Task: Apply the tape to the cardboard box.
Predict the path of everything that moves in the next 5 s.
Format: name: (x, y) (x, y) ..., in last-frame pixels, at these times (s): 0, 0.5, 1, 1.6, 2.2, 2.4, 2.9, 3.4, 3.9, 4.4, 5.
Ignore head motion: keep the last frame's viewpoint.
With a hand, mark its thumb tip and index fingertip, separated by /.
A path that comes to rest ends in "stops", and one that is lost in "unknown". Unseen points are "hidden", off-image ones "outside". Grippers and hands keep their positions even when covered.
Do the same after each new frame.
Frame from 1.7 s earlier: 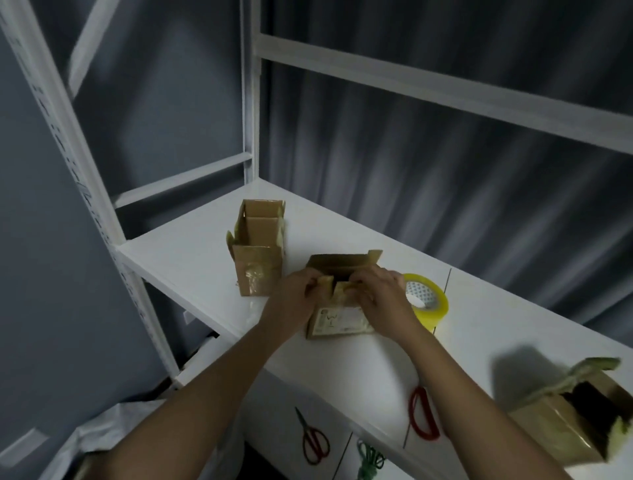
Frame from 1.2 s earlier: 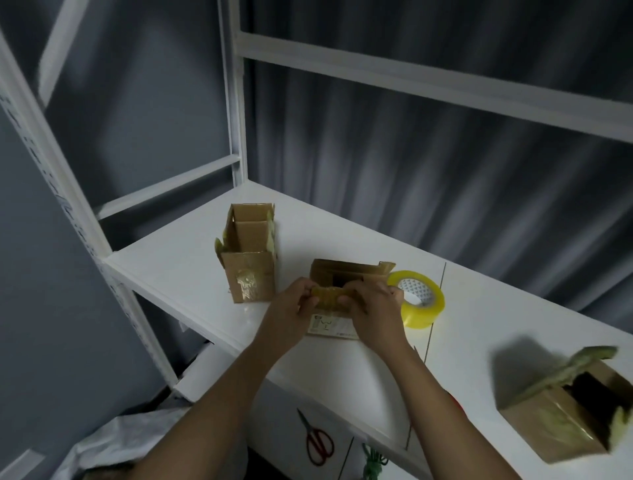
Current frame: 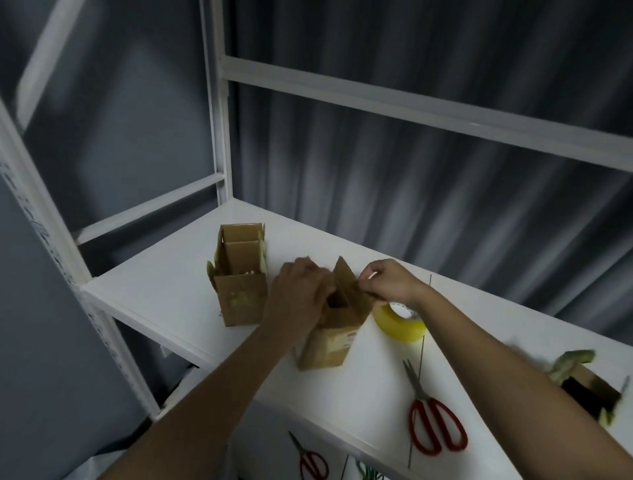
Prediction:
small cardboard box with white label: (333, 322) (323, 302) (327, 319) (326, 320) (337, 305) (341, 305) (345, 300) (341, 328) stops
yellow tape roll: (401, 318) (401, 318) (401, 318) (401, 318) (403, 310) (404, 310) (414, 306) (450, 326) (421, 322) (407, 322) (403, 304)
left hand: (334, 279)/(331, 270) (319, 306)/(317, 316) (311, 308)/(313, 306) (316, 310)/(312, 313) (329, 295)/(325, 288) (335, 301)/(331, 285) (380, 303)/(382, 282) (449, 333)/(451, 277) (398, 297)/(408, 274) (380, 299)/(414, 261) (374, 282)/(396, 248)
right hand: (360, 285)/(358, 283) (343, 315)/(337, 304) (334, 312)/(326, 309) (333, 312)/(328, 312) (422, 339)/(421, 322) (405, 335)/(406, 309) (412, 322)/(416, 309) (468, 320)/(452, 320) (471, 333)/(436, 316) (424, 306)/(402, 302) (420, 323)/(407, 288)

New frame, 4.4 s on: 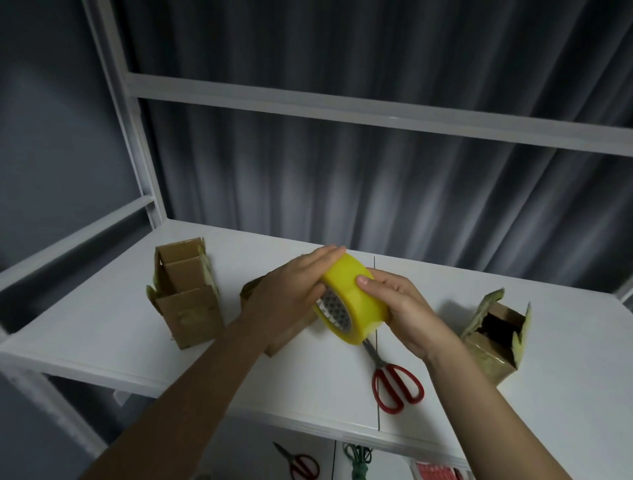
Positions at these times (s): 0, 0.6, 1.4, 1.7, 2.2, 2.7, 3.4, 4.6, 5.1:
yellow tape roll: (348, 298) (342, 282) (356, 299) (354, 271) (357, 278) (344, 264) (350, 269) (334, 252) (346, 264)
left hand: (320, 283)/(343, 243) (312, 269)/(327, 234) (337, 300)/(346, 253) (327, 285)/(327, 235) (341, 232)/(345, 238) (285, 209)/(318, 228) (346, 232)/(347, 232) (273, 212)/(312, 231) (318, 218)/(326, 218)
right hand: (356, 279)/(339, 281) (356, 295)/(340, 268) (354, 284)/(341, 284) (381, 265)/(365, 256) (364, 254)/(348, 251) (368, 243)/(348, 248) (358, 256)/(335, 256) (371, 268)/(341, 250) (366, 265)/(337, 252)

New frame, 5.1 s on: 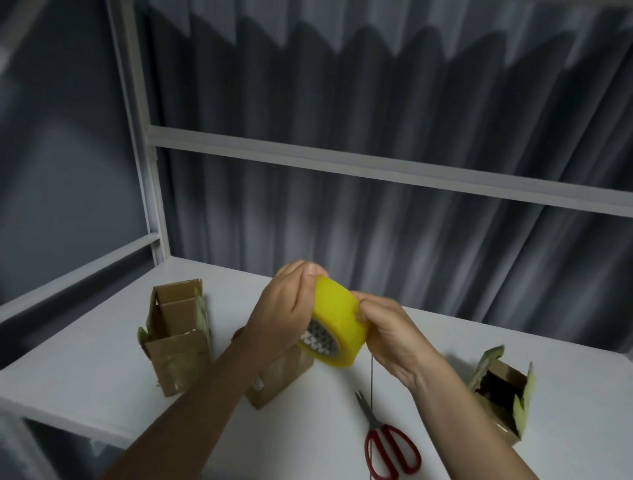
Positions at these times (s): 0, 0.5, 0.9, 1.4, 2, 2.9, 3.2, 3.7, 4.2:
yellow tape roll: (331, 322) (330, 324) (328, 328) (343, 338) (336, 342) (343, 325) stops
left hand: (310, 270)/(318, 270) (288, 252)/(320, 276) (286, 261)/(311, 271) (355, 357)/(346, 291) (331, 311)/(338, 309) (319, 311)/(336, 307) (329, 303)/(338, 306) (333, 305)/(335, 304) (321, 303)/(338, 310)
right hand: (355, 320)/(326, 305) (365, 328)/(329, 305) (357, 329)/(331, 311) (358, 310)/(337, 313) (357, 325)/(346, 285) (361, 315)/(360, 301) (362, 315)/(361, 295) stops

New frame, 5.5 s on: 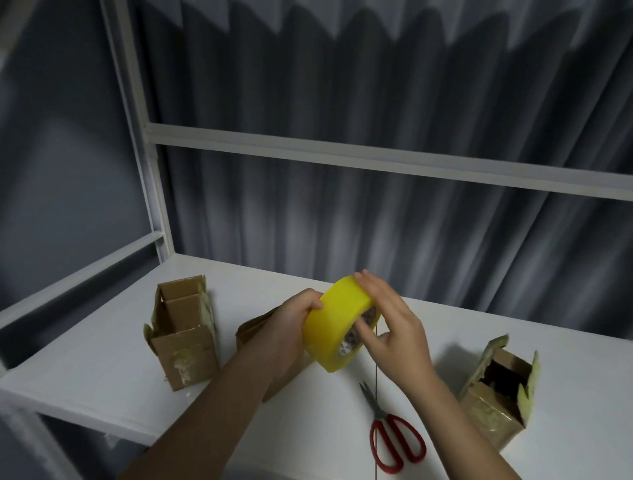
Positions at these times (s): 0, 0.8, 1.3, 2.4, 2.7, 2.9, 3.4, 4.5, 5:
yellow tape roll: (341, 324) (356, 321) (353, 337) (384, 372) (378, 352) (397, 339) (405, 335) (386, 351) (386, 351)
large red-handled scissors: (391, 431) (391, 431) (391, 431) (391, 431) (391, 431) (391, 431) (391, 431) (393, 350) (388, 343)
strip of clear tape: hidden hidden hidden hidden hidden hidden (365, 354) (353, 366) (348, 370)
left hand: (326, 304)/(335, 307) (333, 306)/(338, 300) (323, 310)/(317, 315) (359, 335)/(356, 338) (375, 315)/(375, 322) (368, 307)/(373, 312) (353, 362)/(356, 362) (335, 369)/(332, 377) (329, 382)/(328, 386)
right hand: (355, 315)/(360, 273) (382, 307)/(371, 280) (373, 315)/(363, 291) (376, 344)/(373, 315) (366, 375)/(371, 357) (365, 367)/(370, 355) (381, 347)/(395, 330) (395, 361)/(406, 343) (387, 352)/(401, 343)

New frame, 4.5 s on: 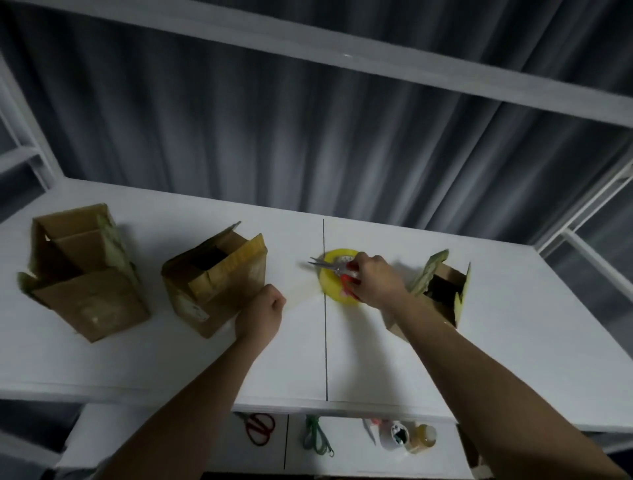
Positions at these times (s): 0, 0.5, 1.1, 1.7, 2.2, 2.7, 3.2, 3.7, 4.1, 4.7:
small cardboard box with white label: (216, 282) (216, 282) (216, 282) (216, 282) (216, 282) (217, 282) (241, 285) (247, 291) stops
large red-handled scissors: (344, 272) (338, 266) (320, 276) (340, 310) (345, 322) stops
strip of clear tape: (302, 291) (298, 296) (290, 293) (297, 293) (257, 282) (210, 262) (236, 285) (227, 288) stops
left hand: (284, 296)/(280, 304) (278, 309)/(277, 313) (274, 312)/(270, 311) (280, 288)/(276, 289) (232, 290)/(247, 280) (210, 292)/(200, 271) (218, 280)/(228, 277) (208, 285)/(230, 272) (209, 283)/(230, 273) (208, 289)/(228, 262)
right hand: (344, 282)/(355, 264) (336, 274)/(349, 264) (311, 258)/(294, 243) (352, 313)/(342, 305) (276, 260)/(278, 256) (225, 243)/(223, 240) (239, 272)/(236, 266) (236, 271)/(229, 266) (235, 269)/(230, 265) (234, 268)/(229, 259)

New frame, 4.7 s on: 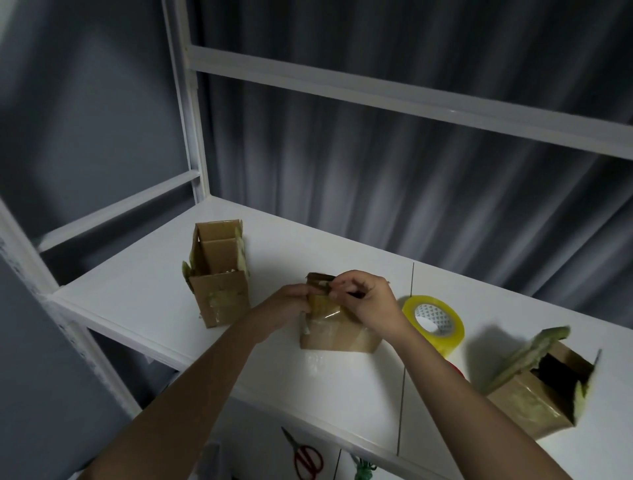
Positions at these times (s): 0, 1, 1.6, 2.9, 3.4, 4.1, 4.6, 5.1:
small cardboard box with white label: (339, 317) (340, 318) (347, 317) (350, 318) (349, 315) (351, 309) (351, 308) (341, 321)
strip of clear tape: (323, 310) (325, 313) (325, 321) (336, 326) (336, 328) (334, 320) (332, 315) hidden
left hand: (307, 308)/(327, 288) (335, 309)/(327, 302) (334, 309)/(325, 305) (324, 300)/(319, 283) (328, 310)/(332, 297) (329, 322)/(326, 327) (329, 306)/(330, 300) (327, 269)/(318, 254)
right hand: (332, 295)/(331, 286) (332, 294)/(329, 289) (380, 217)/(390, 188) (360, 308)/(355, 303) (359, 312)/(353, 308) (349, 334)/(343, 333) (340, 307)/(338, 313) (367, 289)/(359, 264)

